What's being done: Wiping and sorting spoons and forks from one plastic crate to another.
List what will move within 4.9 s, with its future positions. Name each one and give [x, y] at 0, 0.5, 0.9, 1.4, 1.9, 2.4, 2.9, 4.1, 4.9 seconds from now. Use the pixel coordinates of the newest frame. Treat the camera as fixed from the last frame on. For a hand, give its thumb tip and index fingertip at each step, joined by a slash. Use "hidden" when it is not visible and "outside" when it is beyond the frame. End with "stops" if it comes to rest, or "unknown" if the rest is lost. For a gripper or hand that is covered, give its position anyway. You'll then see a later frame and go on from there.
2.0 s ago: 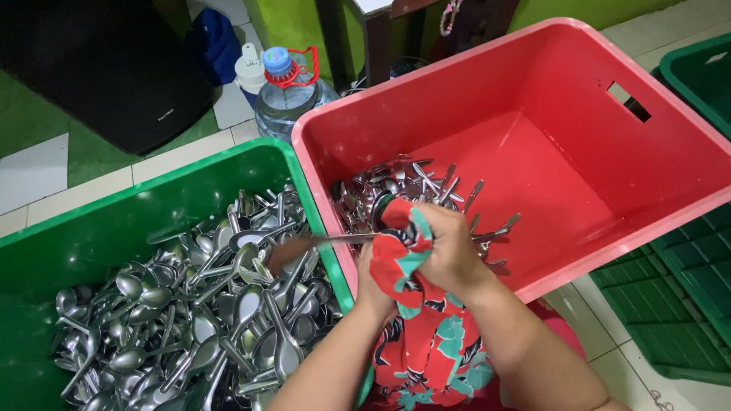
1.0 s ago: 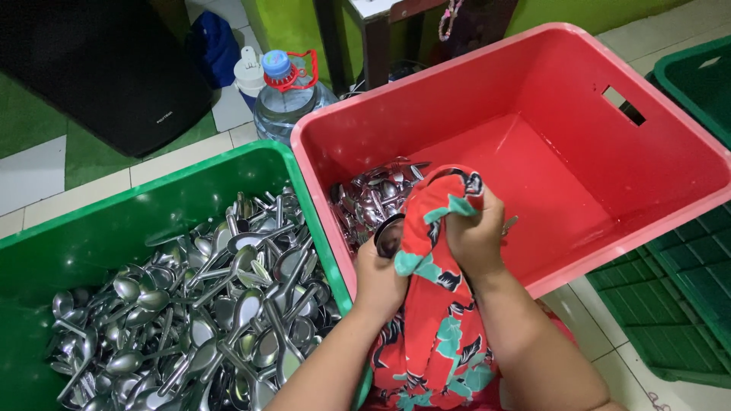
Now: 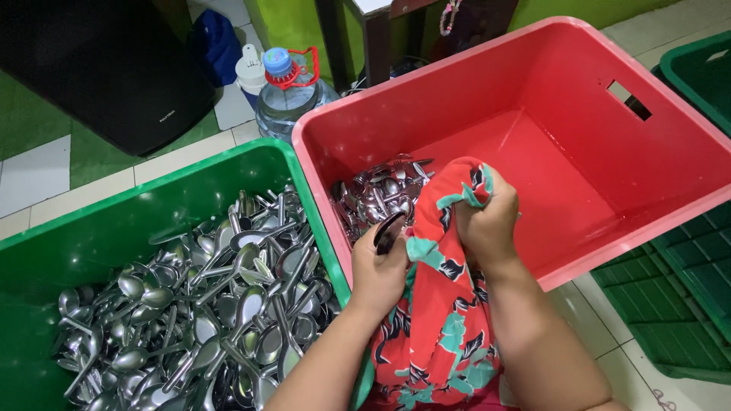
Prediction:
red floral cloth: [440, 291] [434, 295] [430, 304] [441, 295] [429, 312] [430, 301] [443, 296] [445, 290] [435, 294]
steel soup spoon: [429, 184] [424, 184] [432, 179] [471, 168] [435, 152] hidden hidden hidden hidden
steel soup spoon: [389, 233] [388, 239] [382, 233] [381, 230] [381, 218] [388, 212] hidden hidden [427, 182]
left hand: [403, 233]/[411, 233] [406, 237]/[402, 248] [401, 231]/[400, 241] [413, 225]/[407, 227] [396, 232]/[400, 237] [405, 234]/[406, 241] [408, 230]/[416, 253] [413, 229]/[415, 254] [397, 238]/[401, 254]
right hand: [453, 181]/[452, 182] [444, 199]/[447, 202] [424, 207]/[417, 216] [427, 212]/[430, 208] [414, 212]/[412, 214] [406, 220]/[413, 204] [450, 187]/[441, 188] [450, 167]/[450, 162] [446, 206]/[466, 200]

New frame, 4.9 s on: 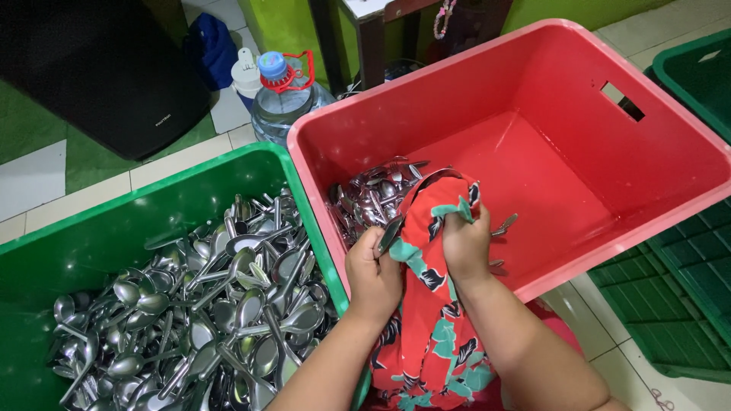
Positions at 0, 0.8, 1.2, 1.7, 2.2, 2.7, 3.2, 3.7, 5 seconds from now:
red floral cloth: [432, 297] [438, 298] [427, 311] [423, 322] [427, 310] [439, 297] [431, 299] [442, 293] [428, 308]
steel soup spoon: [423, 185] [468, 170] [451, 163] [266, 235] hidden hidden hidden hidden hidden
steel soup spoon: [388, 236] [387, 237] [381, 236] hidden hidden hidden [427, 189] [418, 219] [442, 162]
left hand: [392, 241]/[396, 258] [414, 236]/[411, 248] [407, 230]/[408, 239] [383, 242]/[397, 251] [414, 248]/[421, 265] [417, 246]/[419, 272] [408, 238]/[417, 270] [407, 239]/[409, 272] [398, 237]/[402, 266]
right hand: [442, 209]/[462, 202] [450, 202]/[455, 200] [402, 225]/[411, 222] [376, 241]/[380, 228] [415, 234]/[397, 212] [450, 206]/[460, 206] [407, 221]/[418, 178] [462, 188]/[460, 207] [417, 229]/[417, 214]

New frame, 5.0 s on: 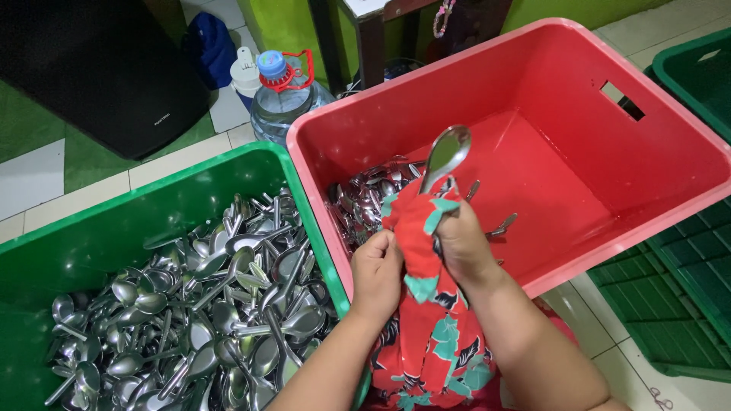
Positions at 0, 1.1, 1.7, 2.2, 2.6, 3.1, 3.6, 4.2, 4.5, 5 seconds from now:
red floral cloth: [428, 306] [470, 256] [439, 318] [460, 405] [481, 376] stops
left hand: [399, 235]/[403, 264] [400, 235]/[398, 207] [406, 227]/[400, 228] [399, 405]/[404, 389] [361, 201]/[365, 201] [350, 195]/[360, 197] [358, 199]/[366, 201] [358, 197]/[361, 201] stops
right hand: [418, 227]/[418, 212] [451, 257]/[441, 223] [484, 272]/[476, 171] outside [473, 280]/[463, 269] [405, 241]/[402, 217] [408, 238]/[412, 221] [419, 233]/[420, 233] [400, 232]/[400, 231] [409, 264]/[410, 257]

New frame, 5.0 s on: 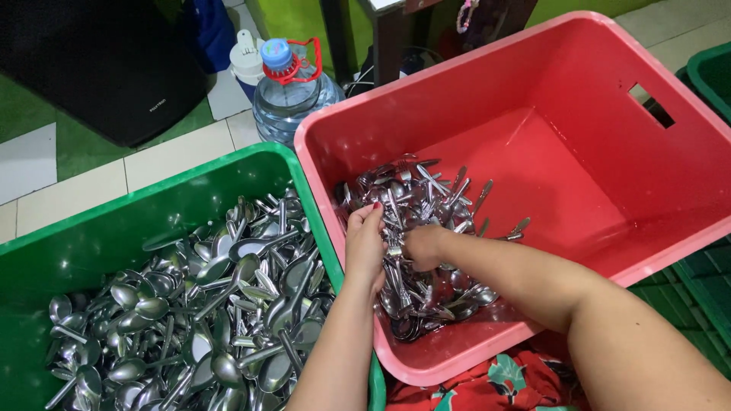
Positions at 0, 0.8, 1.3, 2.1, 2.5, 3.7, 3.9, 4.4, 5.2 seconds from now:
bunch of steel cutlery: [391, 265] [390, 265] [395, 265] [393, 265] [393, 266] [397, 265] [408, 263] [398, 266] [401, 267]
left hand: [379, 202]/[376, 207] [374, 213]/[363, 216] [382, 231]/[383, 210] [383, 226]/[388, 211] [383, 224]/[389, 210] [376, 209]/[391, 207] [386, 197]/[395, 203] [396, 202]/[402, 215] [372, 199]/[395, 214]
right hand: [418, 265]/[419, 257] [424, 250]/[383, 227] [467, 179]/[463, 174] [446, 228]/[438, 219] [416, 202]/[415, 190] [424, 216]/[406, 202] [403, 224]/[395, 207] [490, 248]/[480, 237] [399, 241]/[390, 229]

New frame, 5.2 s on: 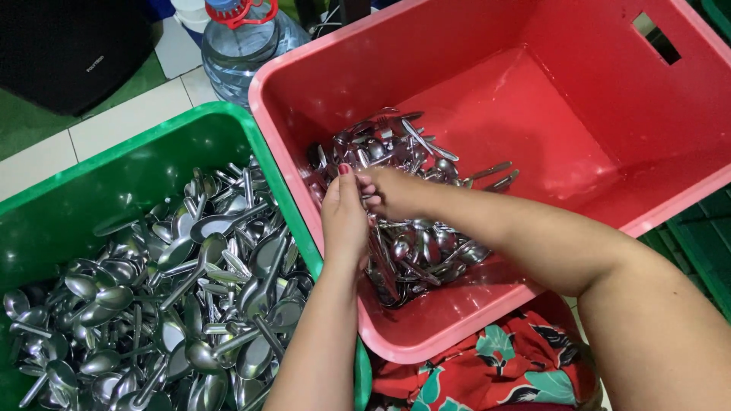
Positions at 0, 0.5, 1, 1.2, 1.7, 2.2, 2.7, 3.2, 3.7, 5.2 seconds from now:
bunch of steel cutlery: [377, 240] [377, 246] [380, 244] [385, 239] [387, 248] [386, 242] [389, 241] [380, 232] [372, 230] [392, 236]
left hand: [340, 166]/[368, 182] [348, 170]/[368, 182] [349, 169]/[363, 181] [353, 169]/[370, 186] [362, 161]/[383, 172] [344, 161]/[367, 180] [405, 220]/[394, 206] [391, 208]/[388, 207] [377, 185]/[375, 189] [386, 173]/[382, 177]
right hand: [376, 209]/[366, 197] [395, 229]/[396, 231] [396, 167]/[378, 173] [387, 176]/[365, 188] [379, 180]/[350, 138] [372, 169]/[355, 149] [370, 153]/[358, 144] [374, 175]/[367, 173] [380, 181]/[373, 179] [384, 173]/[366, 163]

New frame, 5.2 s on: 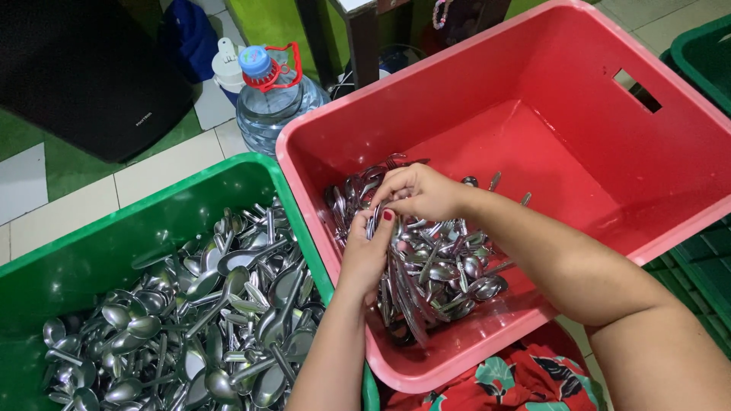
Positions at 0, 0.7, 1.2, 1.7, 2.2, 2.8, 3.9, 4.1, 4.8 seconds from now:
bunch of steel cutlery: [395, 268] [373, 249] [366, 247] [360, 249] [364, 242] [363, 239] stops
left hand: [389, 211]/[386, 215] [385, 218]/[373, 218] [370, 207]/[370, 212] [358, 208]/[365, 209] [376, 211]/[378, 217] stops
right hand: [387, 211]/[372, 203] [438, 207]/[425, 215] [423, 228]/[424, 228] [394, 304]/[385, 281] [415, 242]/[401, 230] [418, 221]/[419, 223] [406, 253]/[392, 241] [422, 209]/[422, 209] [410, 219]/[401, 222]

